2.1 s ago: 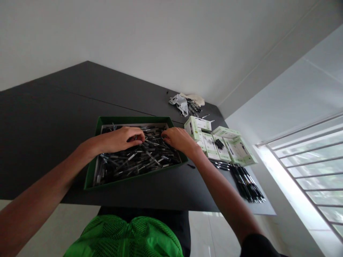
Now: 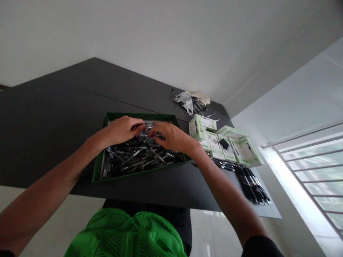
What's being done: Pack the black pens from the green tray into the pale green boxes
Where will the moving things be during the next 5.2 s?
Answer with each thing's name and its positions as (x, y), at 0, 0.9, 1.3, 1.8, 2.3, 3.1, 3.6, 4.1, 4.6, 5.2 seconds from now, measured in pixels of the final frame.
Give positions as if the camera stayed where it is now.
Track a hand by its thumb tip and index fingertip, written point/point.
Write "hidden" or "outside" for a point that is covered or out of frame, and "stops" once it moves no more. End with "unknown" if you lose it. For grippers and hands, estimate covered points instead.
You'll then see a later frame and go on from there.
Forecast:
left hand: (145, 127)/(142, 132) (135, 113)/(143, 117) (130, 99)/(140, 105) (124, 110)/(126, 106) (127, 113)/(128, 115) (128, 111)/(130, 114) (129, 120)/(138, 122) unknown
right hand: (154, 137)/(147, 137) (140, 147)/(132, 147) (144, 156)/(140, 150) (149, 135)/(144, 128) (152, 141)/(148, 147) (144, 146)/(135, 151) (157, 126)/(150, 127) (155, 124)/(146, 127) (158, 124)/(151, 128) (154, 129)/(147, 130)

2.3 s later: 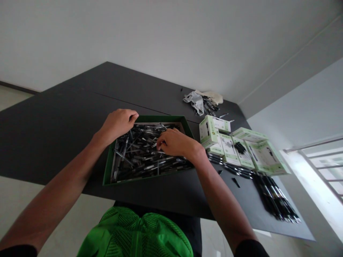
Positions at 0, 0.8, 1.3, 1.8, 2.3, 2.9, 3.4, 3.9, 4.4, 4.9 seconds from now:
left hand: (136, 115)/(137, 117) (138, 113)/(139, 116) (138, 122)/(147, 124) unknown
right hand: (161, 144)/(157, 150) (152, 149)/(143, 154) (166, 128)/(159, 129) (164, 127)/(155, 130) (167, 127)/(160, 131) (163, 132)/(155, 133) (172, 130)/(163, 133) unknown

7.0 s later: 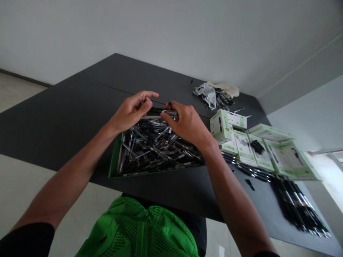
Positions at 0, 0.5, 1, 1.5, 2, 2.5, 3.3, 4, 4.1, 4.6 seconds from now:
bunch of black pens: (141, 104) (142, 101) (136, 99) (134, 99) (131, 102) (126, 92) (135, 97) (139, 99) stops
black pen: hidden hidden hidden hidden hidden hidden hidden (250, 76) (300, 82) (275, 143)
black pen: hidden hidden hidden (146, 135) (152, 103) (130, 84) (141, 91) (145, 94) (146, 94) (147, 97)
left hand: (155, 102)/(159, 98) (153, 100)/(149, 105) (145, 96)/(137, 98) (148, 95)/(147, 95) (144, 96)/(155, 101) (140, 85)/(139, 93) (149, 95)/(148, 102) (153, 99)/(150, 105) (153, 99)/(150, 105) (153, 102)/(152, 107)
right hand: (163, 113)/(163, 112) (160, 111)/(156, 105) (146, 159)/(141, 164) (155, 138)/(151, 138) (154, 115)/(150, 108) (156, 128)/(151, 130) (154, 149)/(155, 149) (267, 79)/(261, 79) (326, 71)/(306, 75) (280, 146)/(270, 141)

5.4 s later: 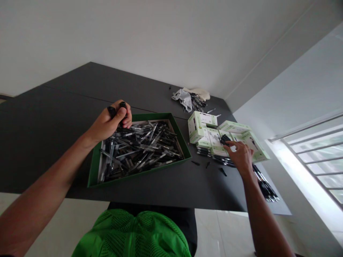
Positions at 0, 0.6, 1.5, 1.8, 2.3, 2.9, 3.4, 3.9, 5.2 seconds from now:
bunch of black pens: (116, 111) (117, 111) (128, 127) (126, 126) (126, 126) (126, 126) (126, 126) (124, 123) (118, 119)
black pen: (123, 105) (123, 106) (139, 125) (197, 130) (230, 143) (221, 147) (225, 144) (224, 141) hidden
left hand: (128, 110)/(129, 115) (129, 111)/(129, 116) (139, 133)/(135, 141) (139, 127)/(141, 133) (140, 128)/(139, 134) (140, 128)/(138, 133) (141, 128)/(137, 134) (139, 125)/(141, 129) (132, 120)/(131, 120)
right hand: (225, 143)/(225, 143) (225, 142)/(225, 143) (137, 128)/(138, 125) (198, 127)/(192, 127) (229, 146)/(225, 142) (222, 147)/(221, 147) (225, 144)/(224, 145) (220, 142)/(218, 141) (145, 124)/(146, 118)

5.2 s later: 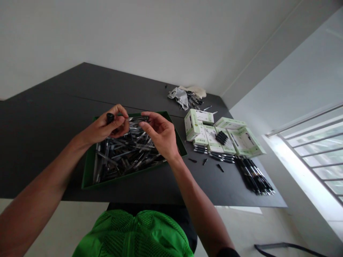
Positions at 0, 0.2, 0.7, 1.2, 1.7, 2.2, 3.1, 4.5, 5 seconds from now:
black pen: (138, 119) (138, 119) (204, 134) (219, 143) (218, 143) (219, 141) hidden hidden hidden
black pen: hidden (116, 124) (116, 122) (117, 123) (116, 124) (117, 125) (125, 123) (215, 144) (217, 146)
left hand: (125, 119)/(125, 119) (129, 125)/(127, 126) (130, 122)/(131, 127) (131, 123)/(132, 129) (130, 123)/(132, 130) (121, 131)/(124, 132) (131, 130)/(129, 125) (130, 125)/(132, 105) (128, 123)/(131, 103)
right hand: (138, 122)/(139, 116) (133, 123)/(134, 115) (201, 136)/(202, 128) (217, 143)/(217, 142) (219, 144)/(218, 143) (220, 142)/(219, 142) (131, 127)/(131, 123) (214, 144)/(214, 143) (220, 148)/(219, 148)

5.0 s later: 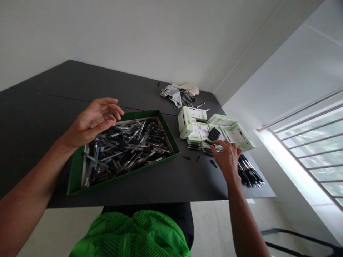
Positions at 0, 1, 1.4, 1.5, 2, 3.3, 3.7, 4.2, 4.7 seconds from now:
left hand: (116, 123)/(118, 102) (128, 136)/(131, 138) (127, 135)/(130, 139) (126, 135)/(129, 139) (125, 129)/(121, 139) (127, 138)/(120, 143) (127, 139)/(117, 144) (127, 138)/(118, 143) (127, 138)/(120, 144)
right hand: (213, 145)/(212, 144) (199, 139)/(192, 139) (141, 145)/(137, 140) (139, 145)/(136, 138) (140, 143)/(135, 142) (140, 143)/(136, 143) (148, 140)/(143, 143) (143, 150)/(135, 154) (134, 149)/(128, 154)

